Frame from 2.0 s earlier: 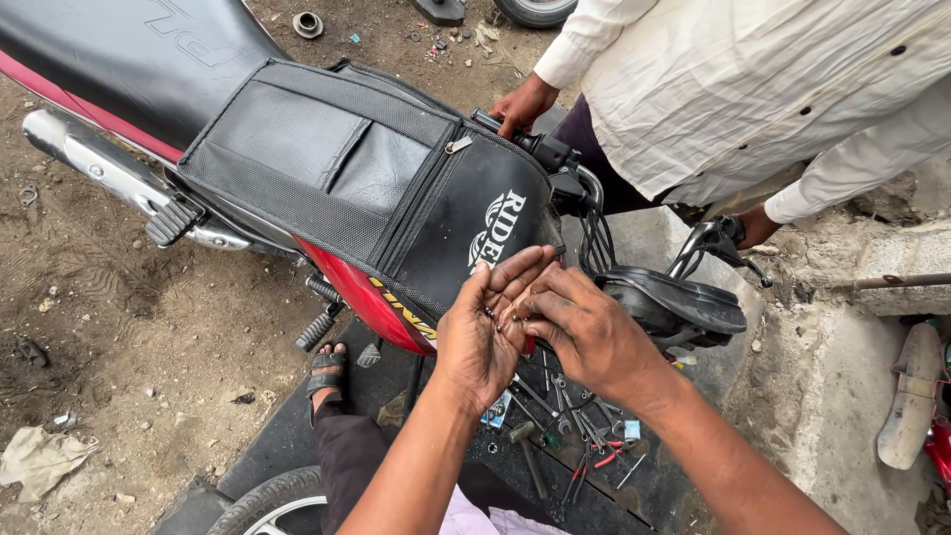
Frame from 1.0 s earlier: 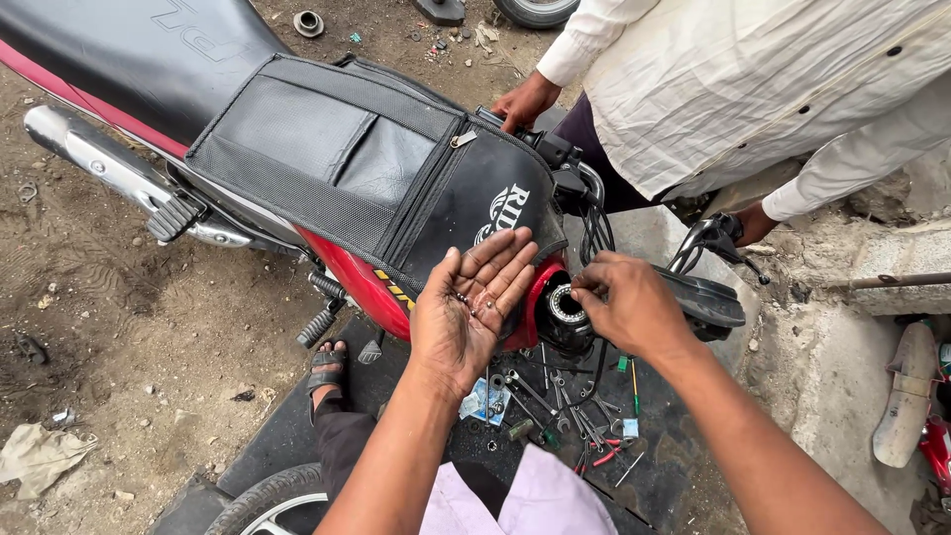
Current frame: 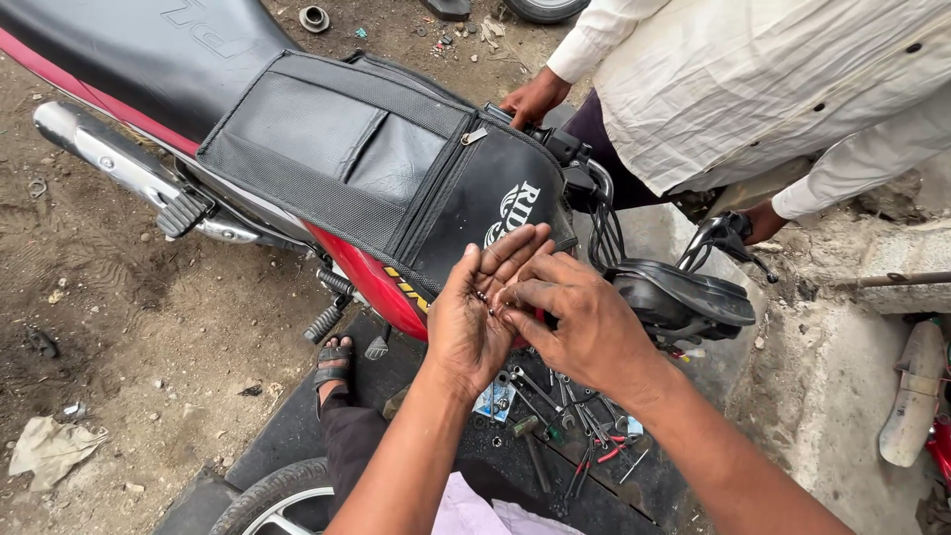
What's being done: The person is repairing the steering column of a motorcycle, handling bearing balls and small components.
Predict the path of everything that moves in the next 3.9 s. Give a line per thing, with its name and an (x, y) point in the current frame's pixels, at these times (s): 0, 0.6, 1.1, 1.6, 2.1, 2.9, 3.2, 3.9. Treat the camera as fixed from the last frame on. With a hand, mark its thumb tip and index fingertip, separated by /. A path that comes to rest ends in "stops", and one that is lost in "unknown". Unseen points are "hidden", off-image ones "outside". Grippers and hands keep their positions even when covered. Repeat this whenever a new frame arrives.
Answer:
small steel bearing balls: (486, 302) (460, 292) (458, 297) (471, 298) (476, 296) (463, 295) (465, 304) (472, 300)
left hand: (468, 241)/(531, 226) (450, 234)/(508, 222) (448, 240)/(505, 228) (458, 239)/(515, 225) (466, 243)/(526, 226) (453, 242)/(509, 227) stops
right hand: (507, 321)/(507, 298) (598, 279)/(603, 275) (582, 291)/(591, 286) (581, 269)/(580, 262) (491, 323)/(495, 300) (609, 266)/(613, 269) (588, 286)/(592, 287) (569, 281)/(570, 274)

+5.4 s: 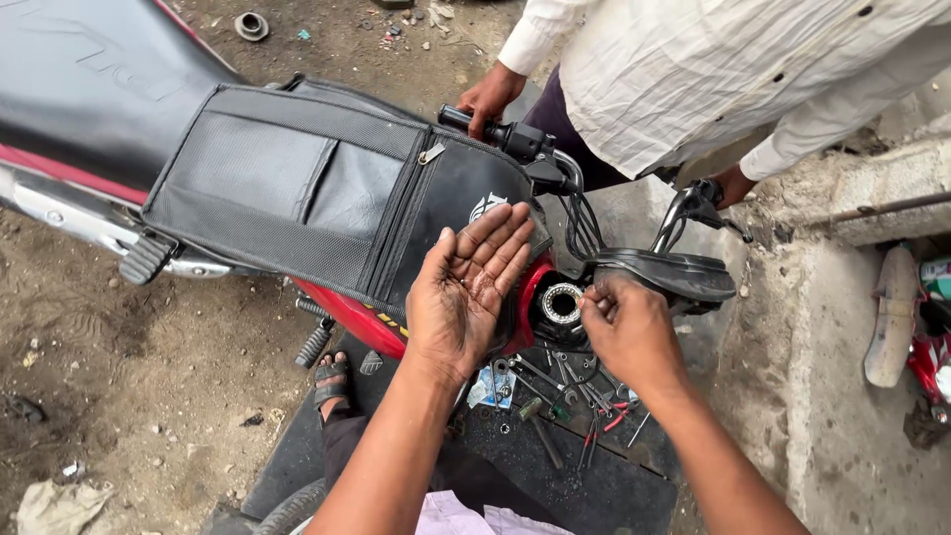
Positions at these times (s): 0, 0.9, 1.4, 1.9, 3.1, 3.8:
small steel bearing balls: (461, 284) (445, 266) (446, 271) (441, 271) (445, 272) hidden
left hand: (446, 227)/(506, 207) (446, 209)/(506, 209) (448, 213)/(509, 214) (439, 212)/(500, 210) (435, 208)/(507, 207) (459, 225)/(549, 234)
right hand: (582, 301)/(587, 299) (581, 301)/(594, 303) (555, 291)/(582, 292) (559, 293)/(576, 281) (530, 251)/(538, 241) (490, 307)/(497, 286)

